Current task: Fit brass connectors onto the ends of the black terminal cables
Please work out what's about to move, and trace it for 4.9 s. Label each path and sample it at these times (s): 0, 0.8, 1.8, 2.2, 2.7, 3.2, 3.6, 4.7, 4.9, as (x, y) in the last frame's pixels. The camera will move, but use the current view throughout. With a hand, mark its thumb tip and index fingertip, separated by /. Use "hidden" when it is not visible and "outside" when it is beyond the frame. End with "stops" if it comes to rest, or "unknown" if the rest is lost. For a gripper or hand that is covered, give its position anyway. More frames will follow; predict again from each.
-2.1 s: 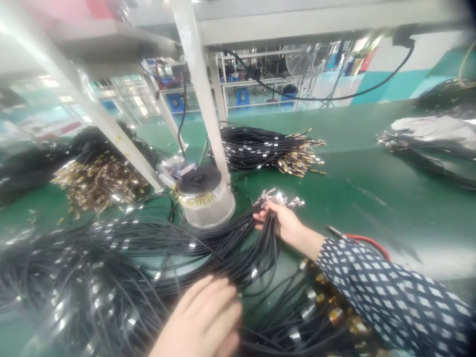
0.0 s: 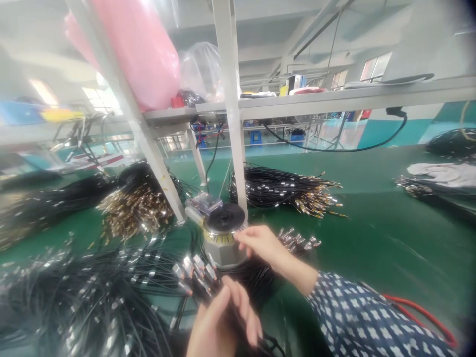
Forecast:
bundle of black cables with silver connectors: (210, 293) (217, 297) (271, 286) (272, 297) (270, 299) (270, 300) (269, 297) (270, 292) (270, 291)
small yellow tape piece: hidden hidden (311, 250) (319, 278) (308, 286) (308, 286) (304, 284) hidden hidden
left hand: (226, 282)/(235, 308) (233, 286)/(238, 306) (308, 291)/(300, 293) (313, 299)/(296, 281) (308, 300)/(295, 282) (308, 300)/(296, 283) (308, 297)/(294, 282) (305, 288)/(297, 296) (302, 287)/(296, 294)
right hand: (233, 237)/(239, 246) (229, 246)/(242, 239) (310, 266)/(312, 260) (321, 293)/(331, 300) (316, 295)/(324, 302) (312, 290)/(321, 298) (312, 287)/(321, 297) (314, 277)/(317, 294) (311, 282)/(305, 281)

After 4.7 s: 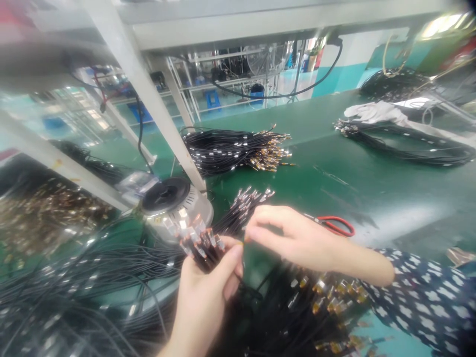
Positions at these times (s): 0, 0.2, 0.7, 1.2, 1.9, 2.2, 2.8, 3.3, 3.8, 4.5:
bundle of black cables with silver connectors: (207, 258) (208, 257) (214, 255) (213, 257) (209, 250) (212, 248) (214, 245) (212, 245) (213, 246) (227, 247)
small yellow tape piece: hidden hidden (247, 229) (240, 238) (240, 236) (238, 238) (238, 240) (239, 241) (240, 240) hidden
small yellow tape piece: hidden hidden hidden hidden hidden hidden hidden (243, 221) (240, 222) (243, 209)
left hand: (242, 242)/(238, 250) (240, 242)/(238, 249) (242, 248)/(233, 240) (243, 250)/(238, 240) (237, 242)/(237, 245) (241, 243)/(238, 238) (247, 246)/(238, 247) (244, 244)/(240, 248) (247, 248)/(239, 249) (248, 248)/(248, 253)
right hand: (250, 230)/(254, 243) (246, 236)/(244, 235) (244, 238)/(254, 243) (240, 241)/(251, 247) (240, 243)/(248, 251) (242, 237)/(247, 249) (247, 228)/(245, 236) (241, 235)/(247, 246) (240, 236)/(247, 242) (246, 228)/(248, 231)

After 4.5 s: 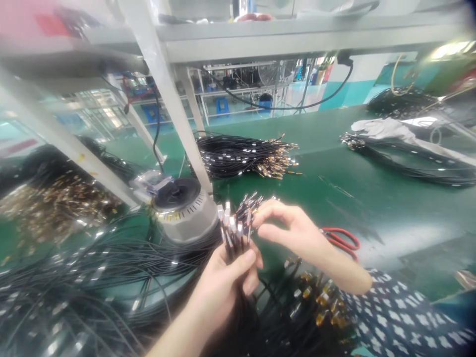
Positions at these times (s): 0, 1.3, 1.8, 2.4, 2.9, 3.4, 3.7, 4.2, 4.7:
bundle of black cables with silver connectors: (237, 248) (219, 250) (219, 249) (217, 255) (218, 255) (218, 255) (217, 250) (217, 246) (218, 246)
small yellow tape piece: (254, 212) hidden (254, 236) (242, 238) (243, 239) (242, 239) (240, 239) stops
left hand: (257, 250)/(256, 256) (250, 246)/(243, 248) (245, 243)/(244, 244) (245, 249)/(241, 250) (246, 248)/(242, 250) (246, 249)/(242, 250) (243, 245)/(246, 260) (245, 246)/(239, 247) (244, 244)/(239, 245)
right hand: (256, 231)/(258, 234) (259, 223)/(254, 229) (255, 236)/(258, 243) (245, 240)/(251, 246) (244, 239)/(251, 246) (245, 239)/(250, 246) (242, 238)/(249, 247) (249, 227)/(244, 234) (245, 233)/(249, 243)

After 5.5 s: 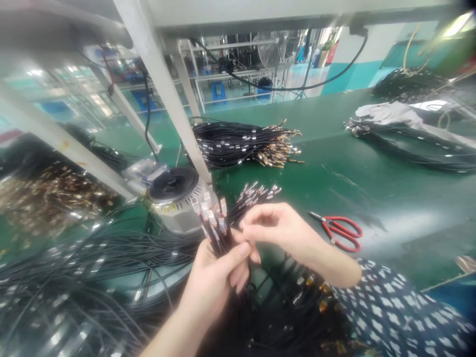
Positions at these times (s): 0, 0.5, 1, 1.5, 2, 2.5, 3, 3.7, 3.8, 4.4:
bundle of black cables with silver connectors: (221, 241) (232, 242) (235, 263) (236, 261) (235, 259) (232, 259) (234, 258) (210, 240) (213, 236) (215, 237)
small yellow tape piece: hidden hidden hidden hidden hidden hidden (176, 208) (245, 209) (251, 225) (256, 225)
left hand: (252, 243)/(248, 248) (257, 244)/(258, 249) (260, 274)/(266, 265) (263, 281)/(270, 268) (262, 282)/(269, 266) (260, 286)/(267, 266) (262, 284)/(268, 264) (231, 230)/(234, 231) (235, 230)/(235, 229) (244, 232)/(240, 238)
right hand: (241, 235)/(248, 237) (243, 213)/(247, 212) (205, 179)/(196, 188) (182, 201)/(186, 210) (169, 207)/(176, 218) (170, 201)/(179, 210) (174, 202)/(190, 200) (243, 192)/(254, 214) (249, 203)/(260, 229) (249, 212)/(245, 224)

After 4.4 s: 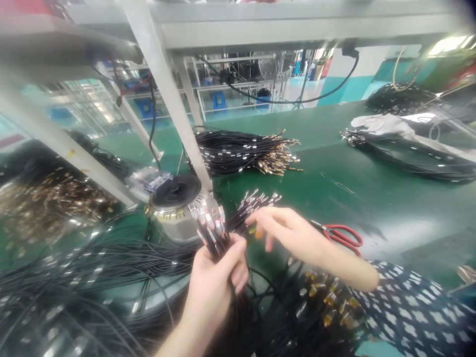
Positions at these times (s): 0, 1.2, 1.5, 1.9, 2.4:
bundle of black cables with silver connectors: (218, 245) (216, 257) (240, 246) (226, 247) (226, 249)
small yellow tape piece: (258, 233) (268, 213) (272, 208) (268, 223) (258, 237)
left hand: (246, 240)/(242, 246) (258, 257)/(236, 272) (278, 250)/(262, 249) (262, 244)/(251, 235) (262, 245)/(255, 235)
right hand: (251, 219)/(247, 232) (264, 237)/(270, 219) (265, 228)/(272, 215) (267, 231)/(272, 235) (259, 238)/(266, 243)

